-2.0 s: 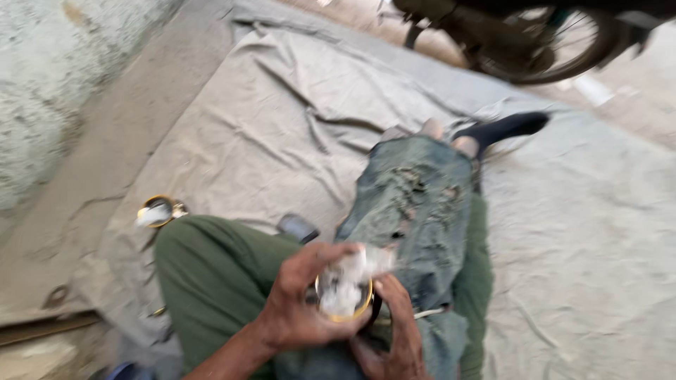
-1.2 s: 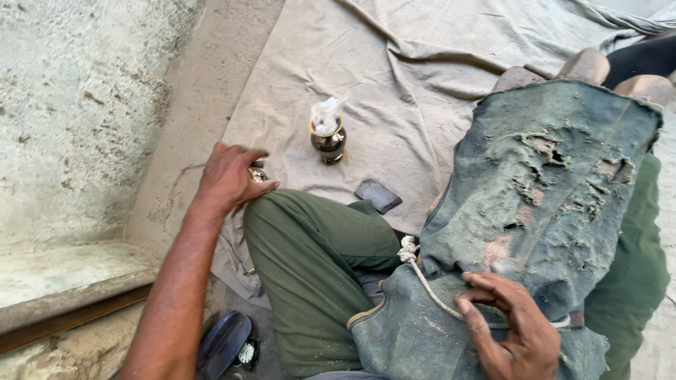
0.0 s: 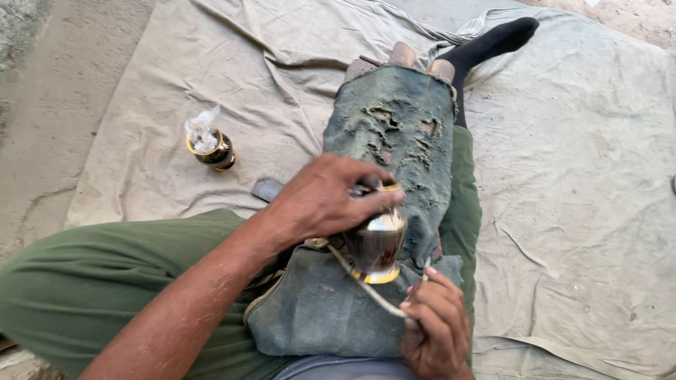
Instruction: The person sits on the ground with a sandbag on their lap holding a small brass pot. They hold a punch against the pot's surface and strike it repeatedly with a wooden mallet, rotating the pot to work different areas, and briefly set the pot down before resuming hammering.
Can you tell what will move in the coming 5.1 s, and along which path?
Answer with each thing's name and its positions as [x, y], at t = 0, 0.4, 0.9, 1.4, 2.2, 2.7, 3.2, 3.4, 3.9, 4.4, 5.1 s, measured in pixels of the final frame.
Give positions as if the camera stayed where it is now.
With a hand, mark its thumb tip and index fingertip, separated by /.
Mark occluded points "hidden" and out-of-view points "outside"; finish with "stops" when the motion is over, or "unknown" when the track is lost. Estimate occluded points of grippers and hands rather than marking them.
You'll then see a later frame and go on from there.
small black and brass pot: [375, 239] [383, 245] [367, 233] [362, 221] [365, 221] [364, 219] [358, 213] [354, 213] [349, 213] [344, 214] [337, 218]
dark metal punch: hidden [370, 181] [353, 237] [405, 234] [418, 238] [414, 237] [413, 233] [410, 232] [406, 229] [403, 229] [391, 222]
wooden mallet stick: hidden hidden hidden [517, 288] [524, 246] [506, 239] [565, 219] [558, 202] [509, 210] [518, 200] [558, 161]
knotted white rope: [380, 301] [369, 280] [367, 268] stops
left hand: [398, 200]/[389, 185] [390, 199]/[378, 177] [352, 257]/[356, 226] [395, 259]/[405, 222] [398, 252]/[416, 229] [396, 258]/[413, 224] [395, 261]/[413, 220] [395, 260]/[409, 220] [391, 257]/[404, 218] [387, 256]/[403, 215] [382, 253]/[391, 207]
right hand: [404, 307]/[406, 300] [383, 300]/[386, 278] [446, 315]/[455, 279] [490, 327]/[532, 276] [510, 287]/[517, 255] [504, 269]/[515, 251] [506, 261]/[511, 232] [497, 256]/[500, 220] [511, 254]/[513, 217] [510, 248]/[516, 208] [515, 245]/[524, 210]

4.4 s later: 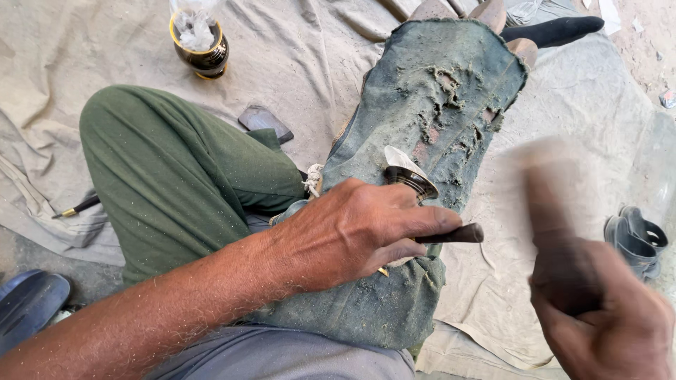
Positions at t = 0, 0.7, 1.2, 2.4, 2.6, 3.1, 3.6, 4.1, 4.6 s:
small black and brass pot: [399, 205] [396, 210] [391, 210] [388, 215] [387, 215] [384, 216] [384, 216] [389, 218] [388, 221]
dark metal punch: [449, 235] [442, 226] [438, 225] [417, 210] [414, 206] [403, 202] [393, 200] [388, 195] [382, 195]
wooden mallet stick: [557, 230] [621, 208] [579, 249] [580, 222] [584, 209] [634, 183] [568, 201] [610, 140] [552, 191]
left hand: [419, 259]/[455, 220] [417, 256]/[449, 209] [411, 252]/[446, 204] [402, 243]/[422, 194] [400, 242]/[419, 192] [394, 237]/[410, 188] [387, 235]/[401, 191] [384, 234]/[396, 189] [379, 232]/[388, 186]
right hand: [528, 274]/[552, 238] [534, 273]/[559, 243] [578, 286]/[586, 266] [595, 260]/[607, 220] [604, 266]/[618, 228] [623, 258]/[630, 245] [617, 245]/[628, 220] [613, 230]/[617, 189] [616, 206]/[607, 157]

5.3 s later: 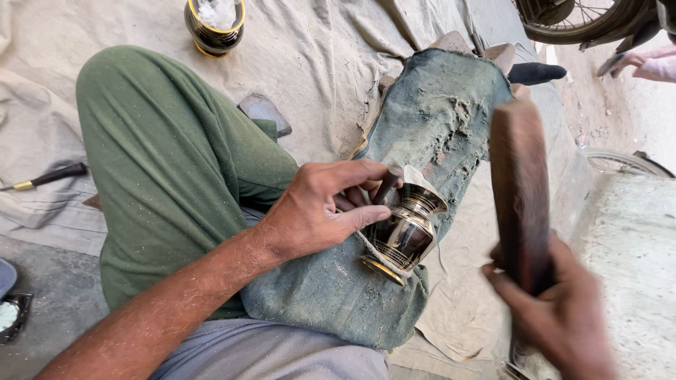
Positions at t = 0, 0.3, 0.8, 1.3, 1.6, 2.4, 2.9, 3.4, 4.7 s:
small black and brass pot: [404, 234] [404, 235] [411, 240] [439, 241] [441, 243] [438, 244] [433, 238] [432, 236] [417, 236]
dark metal punch: [386, 186] [395, 213] [418, 222] [464, 269] [465, 271] [465, 265] [462, 264] [462, 260] [451, 252]
wooden mallet stick: [522, 211] [468, 272] [440, 245] [507, 307] [461, 279] [486, 269] [511, 265] [531, 259] [497, 253]
left hand: [381, 220]/[391, 176] [376, 223]/[401, 199] [406, 257]/[419, 216] [435, 279]/[462, 259] [436, 275]/[468, 260] [435, 277]/[466, 258] [431, 277]/[467, 255] [434, 282]/[472, 254] [429, 274]/[460, 239]
right hand: [488, 270]/[501, 247] [407, 295]/[423, 262] [403, 280]/[419, 242] [442, 327]/[468, 302] [453, 318]/[467, 298] [470, 305]/[483, 288] [469, 303]/[483, 281] [478, 299]/[497, 275] [496, 294]/[512, 270]

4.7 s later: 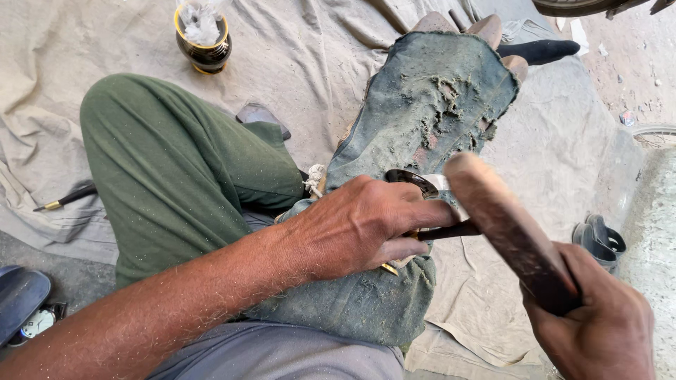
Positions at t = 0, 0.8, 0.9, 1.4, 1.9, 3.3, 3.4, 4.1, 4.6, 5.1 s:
dark metal punch: [447, 231] [441, 228] [441, 225] [432, 225] [423, 216] [401, 205] [398, 207] [392, 203] [372, 185] [386, 190]
wooden mallet stick: [512, 234] [544, 248] [638, 256] [534, 242] [597, 193] [541, 210] [562, 206] [531, 201] [498, 199] [440, 228]
left hand: [425, 256]/[455, 216] [416, 251]/[450, 208] [417, 253]/[453, 208] [413, 251]/[443, 204] [410, 247]/[431, 203] [391, 240]/[409, 197] [389, 237]/[407, 197] [384, 236]/[396, 193] [379, 224]/[384, 180] [374, 224]/[388, 184]
right hand: [515, 278]/[531, 250] [545, 296]/[566, 265] [546, 288]/[576, 263] [553, 283]/[577, 245] [553, 264]/[580, 232] [598, 247]/[611, 211] [584, 249]/[593, 214] [597, 246]/[603, 199] [567, 268]/[573, 229] [404, 268]/[414, 243]

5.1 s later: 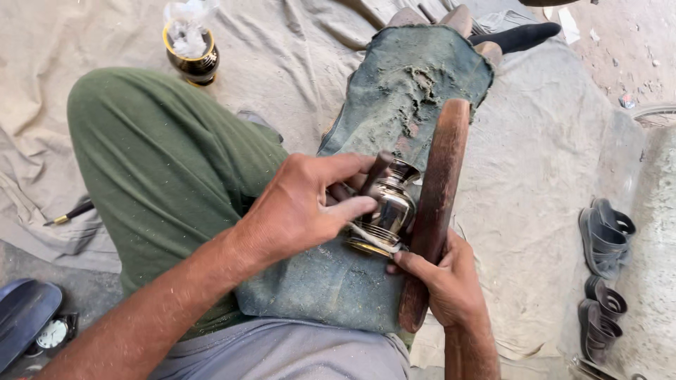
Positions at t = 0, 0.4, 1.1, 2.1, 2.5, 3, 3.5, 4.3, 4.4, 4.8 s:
small black and brass pot: [384, 211] [385, 211] [382, 194] [387, 190] [394, 190] [393, 190] [394, 186] [392, 185] stops
dark metal punch: [373, 176] [395, 188] [460, 242] [461, 241] [465, 241] [463, 242] [462, 238] [457, 233] stops
wooden mallet stick: [434, 213] [442, 220] [469, 285] [514, 278] [510, 278] [489, 262] [528, 263] [569, 259] [499, 250] [505, 248]
left hand: [364, 210]/[374, 170] [390, 222]/[403, 183] [433, 243]/[449, 236] [427, 235]/[447, 229] [433, 236]/[454, 230] [429, 235]/[457, 230] [426, 230]/[460, 225] [425, 229]/[460, 221] stops
right hand: [402, 256]/[411, 231] [404, 265]/[411, 233] [418, 314]/[436, 296] [452, 308]/[467, 284] [447, 306]/[462, 282] [456, 301]/[473, 280] [464, 293]/[479, 275] [482, 290]/[503, 272] [479, 292]/[496, 280] [488, 289]/[505, 275]

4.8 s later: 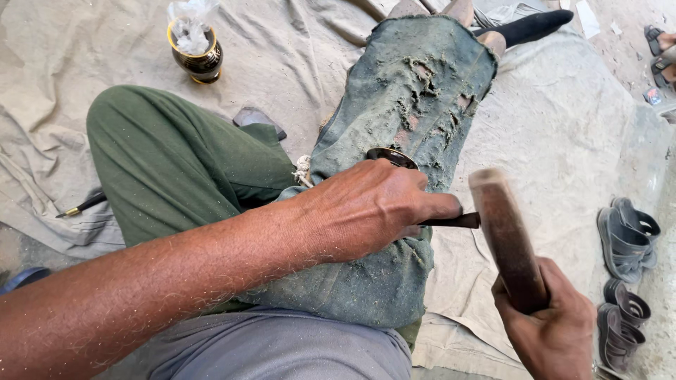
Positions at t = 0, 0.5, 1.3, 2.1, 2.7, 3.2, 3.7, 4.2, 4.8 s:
small black and brass pot: [386, 169] [385, 169] [381, 179] [375, 191] [372, 191] stops
dark metal punch: [450, 221] [444, 216] [437, 210] [428, 205] [420, 197] [417, 195] [398, 188] [391, 184] [383, 179]
wooden mallet stick: [509, 241] [579, 236] [584, 209] [590, 207] [552, 202] [668, 188] [560, 229] [590, 181] [546, 188]
left hand: [420, 213]/[456, 206] [416, 225]/[457, 204] [414, 235]/[454, 196] [402, 236]/[441, 191] [399, 229]/[430, 183] [397, 220]/[427, 176] [388, 218]/[411, 170] [385, 216]/[403, 173] [374, 209]/[391, 166]
right hand: [492, 283]/[509, 269] [499, 275]/[522, 257] [507, 269]/[530, 243] [533, 273]/[559, 242] [539, 260]/[562, 224] [583, 272]/[592, 254] [607, 266]/[629, 236] [599, 246]/[617, 213] [598, 223]/[620, 181]

